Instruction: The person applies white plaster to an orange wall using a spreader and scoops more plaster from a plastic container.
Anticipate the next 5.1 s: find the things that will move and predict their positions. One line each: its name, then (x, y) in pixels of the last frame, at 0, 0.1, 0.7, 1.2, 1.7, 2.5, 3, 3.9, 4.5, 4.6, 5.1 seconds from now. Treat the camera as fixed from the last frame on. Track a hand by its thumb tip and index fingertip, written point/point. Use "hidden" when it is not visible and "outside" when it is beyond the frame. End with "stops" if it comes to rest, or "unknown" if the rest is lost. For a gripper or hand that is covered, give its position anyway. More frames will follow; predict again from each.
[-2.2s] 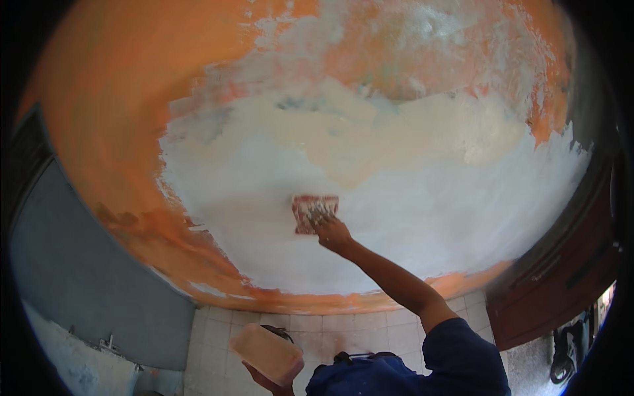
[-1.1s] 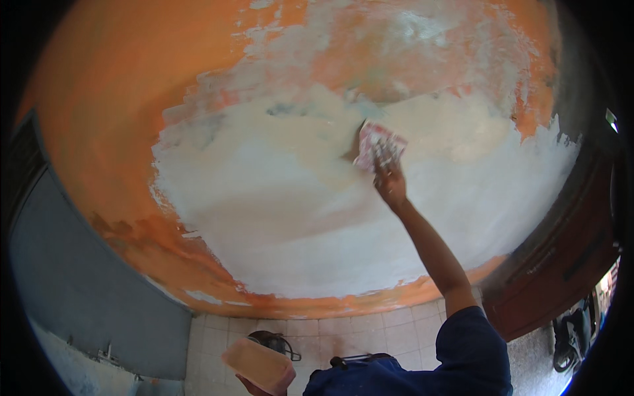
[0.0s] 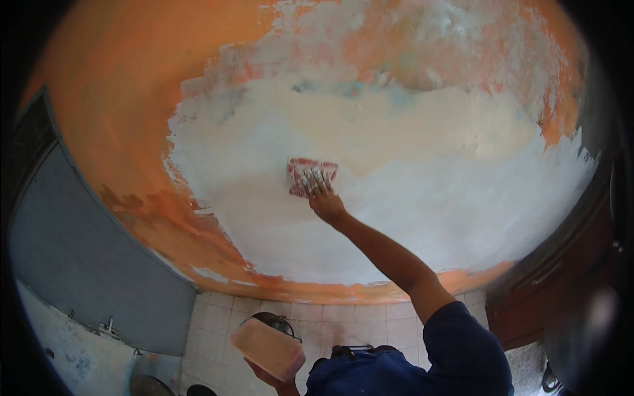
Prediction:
red plaster spreader: (312, 177) (311, 191) (323, 179) (332, 91) (306, 197) (304, 93) (296, 128) (304, 118) (316, 142) (317, 133) (396, 80)
rectangular plastic plaster container: (267, 349) (268, 350) (267, 344) (266, 347) (265, 348) (261, 360) (262, 354) (262, 358) (263, 369) (262, 364) (265, 362)
left hand: (246, 357)/(254, 335) (245, 358)/(255, 336) (246, 353)/(255, 332) (245, 351)/(253, 330) (243, 355)/(252, 334) (239, 368)/(247, 346) (242, 362)/(248, 341) (243, 366)/(249, 343) (243, 380)/(250, 358) (243, 376)/(250, 354) (245, 371)/(252, 350)
right hand: (313, 198)/(305, 180) (315, 210)/(305, 192) (331, 199)/(317, 181) (330, 119)/(325, 93) (320, 211)/(304, 192) (318, 126)/(306, 91) (299, 151)/(293, 132) (306, 153)/(304, 139) (328, 142)/(318, 136) (334, 128)/(323, 125) (403, 110)/(402, 91)

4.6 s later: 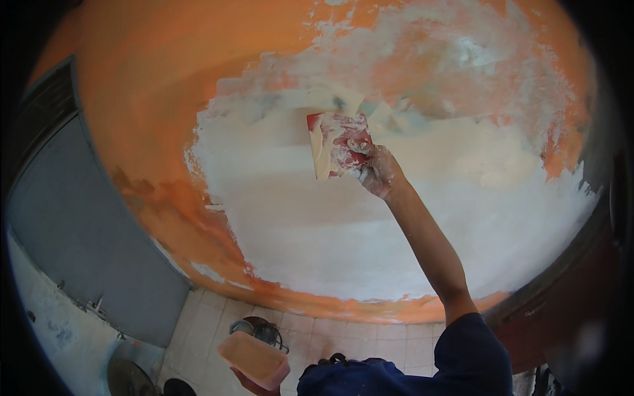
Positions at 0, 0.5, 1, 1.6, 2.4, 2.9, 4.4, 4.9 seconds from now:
red plaster spreader: (339, 145) (412, 105) (349, 124) (350, 152) (371, 132) (333, 176) (333, 194) (345, 185)
right hand: (354, 142)/(344, 138) (416, 132)/(416, 115) (344, 149)/(344, 125) (353, 181)/(349, 155) (366, 162)/(369, 135) (329, 197)/(327, 178) (333, 214)/(331, 190) (344, 204)/(341, 186)

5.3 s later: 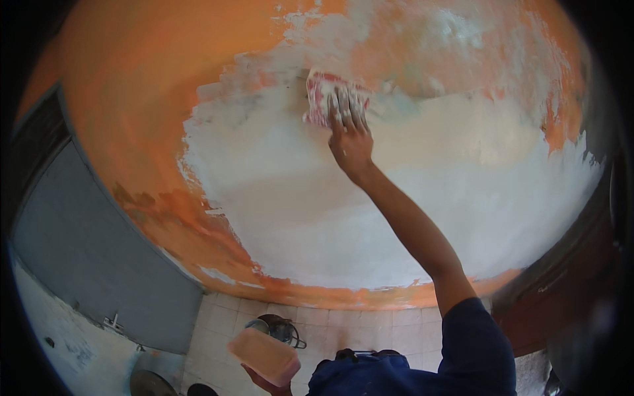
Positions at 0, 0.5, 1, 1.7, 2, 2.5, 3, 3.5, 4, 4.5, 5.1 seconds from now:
red plaster spreader: (336, 100) (302, 186) (310, 141) (326, 79) (340, 46) outside (311, 111) (356, 82) (373, 88) (353, 181) (362, 198)
left hand: (253, 361)/(250, 349) (252, 367)/(253, 350) (246, 369)/(253, 349) (241, 372)/(250, 351) (293, 354)/(258, 341) (244, 376)/(253, 355) (242, 372)/(252, 348) (243, 376)/(250, 355) (238, 370)/(247, 348) (237, 364)/(247, 345) (239, 362)/(250, 342)
right hand: (340, 128)/(334, 103) (306, 203)/(299, 183) (306, 164)/(304, 144) (342, 85)/(344, 74) (356, 41)/(372, 40) (393, 5)/outside (315, 140)/(305, 120) (358, 112)/(350, 86) (384, 119)/(374, 94) (366, 200)/(352, 187) (375, 216)/(362, 204)

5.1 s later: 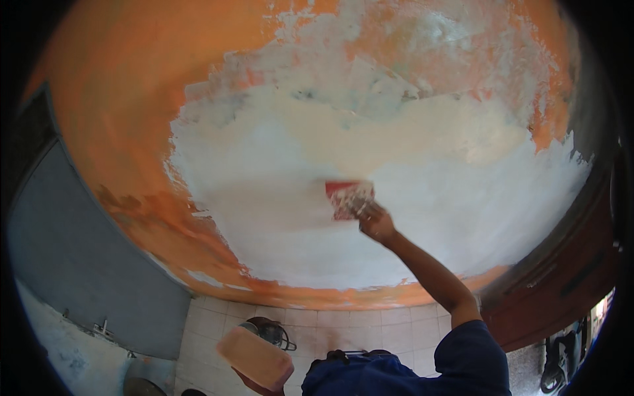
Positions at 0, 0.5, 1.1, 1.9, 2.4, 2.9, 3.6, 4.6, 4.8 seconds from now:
red plaster spreader: (350, 199) (338, 163) (335, 137) (362, 207) (411, 146) (462, 88) (466, 85) (389, 196) (437, 90)
rectangular plastic plaster container: (256, 358) (257, 359) (260, 357) hidden hidden (273, 356) (292, 351) (296, 357) (292, 354)
right hand: (363, 217)/(349, 205) (346, 187)/(333, 171) (340, 163)/(330, 143) (376, 220)/(360, 207) (418, 171)/(411, 155) (467, 114)/(465, 99) (470, 118)/(466, 102) (401, 212)/(391, 199) (443, 121)/(441, 98)

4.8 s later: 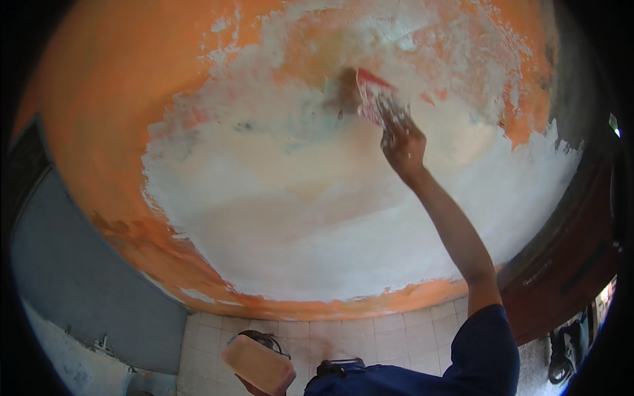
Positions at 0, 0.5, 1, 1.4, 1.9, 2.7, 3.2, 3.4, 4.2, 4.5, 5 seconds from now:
red plaster spreader: (379, 99) (331, 146) (373, 104) (340, 116) (322, 166) (327, 145) (333, 144) (320, 183) (331, 215) (429, 80) (373, 131)
left hand: (236, 374)/(246, 352) (236, 366)/(250, 343) (231, 377)/(240, 354) (233, 370)/(243, 347) (272, 364)/(243, 350) (249, 375)/(243, 358) (236, 377)/(245, 357) (246, 374)/(240, 358) (235, 379)/(243, 359) (234, 381)/(243, 361) (244, 366)/(250, 346)
right hand: (391, 131)/(383, 107) (335, 175)/(326, 153) (384, 126)/(379, 110) (342, 151)/(334, 123) (331, 196)/(320, 172) (343, 168)/(325, 148) (334, 173)/(327, 150) (323, 207)/(315, 191) (345, 232)/(332, 219) (429, 79)/(423, 64) (394, 158)/(385, 136)

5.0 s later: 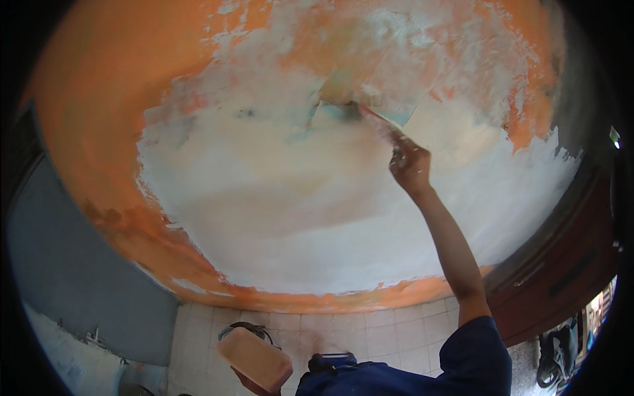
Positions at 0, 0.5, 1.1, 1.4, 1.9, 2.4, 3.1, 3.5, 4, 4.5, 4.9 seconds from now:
red plaster spreader: (380, 125) (320, 132) (315, 126) (292, 189) (447, 30) (355, 90) (297, 102) (287, 124) (289, 141) (416, 93) (482, 63)
rectangular plastic plaster container: (255, 358) (254, 364) (248, 373) (254, 363) (251, 372) (257, 364) (250, 368) (249, 367) (242, 369) (243, 360) (249, 353)
left hand: (240, 362)/(246, 341) (232, 371)/(242, 351) (236, 382)/(233, 365) (247, 371)/(239, 353) (231, 386)/(238, 363) (233, 371)/(242, 348) (234, 377)/(235, 353) (227, 378)/(237, 354) (223, 378)/(233, 356) (222, 373)/(234, 350) (226, 362)/(241, 339)
right hand: (399, 154)/(393, 131) (318, 161)/(313, 139) (323, 162)/(310, 140) (294, 209)/(288, 192) (455, 49)/(450, 28) (379, 112)/(368, 92) (321, 128)/(308, 104) (287, 152)/(282, 129) (309, 169)/(298, 154) (426, 120)/(419, 105) (493, 81)/(490, 64)

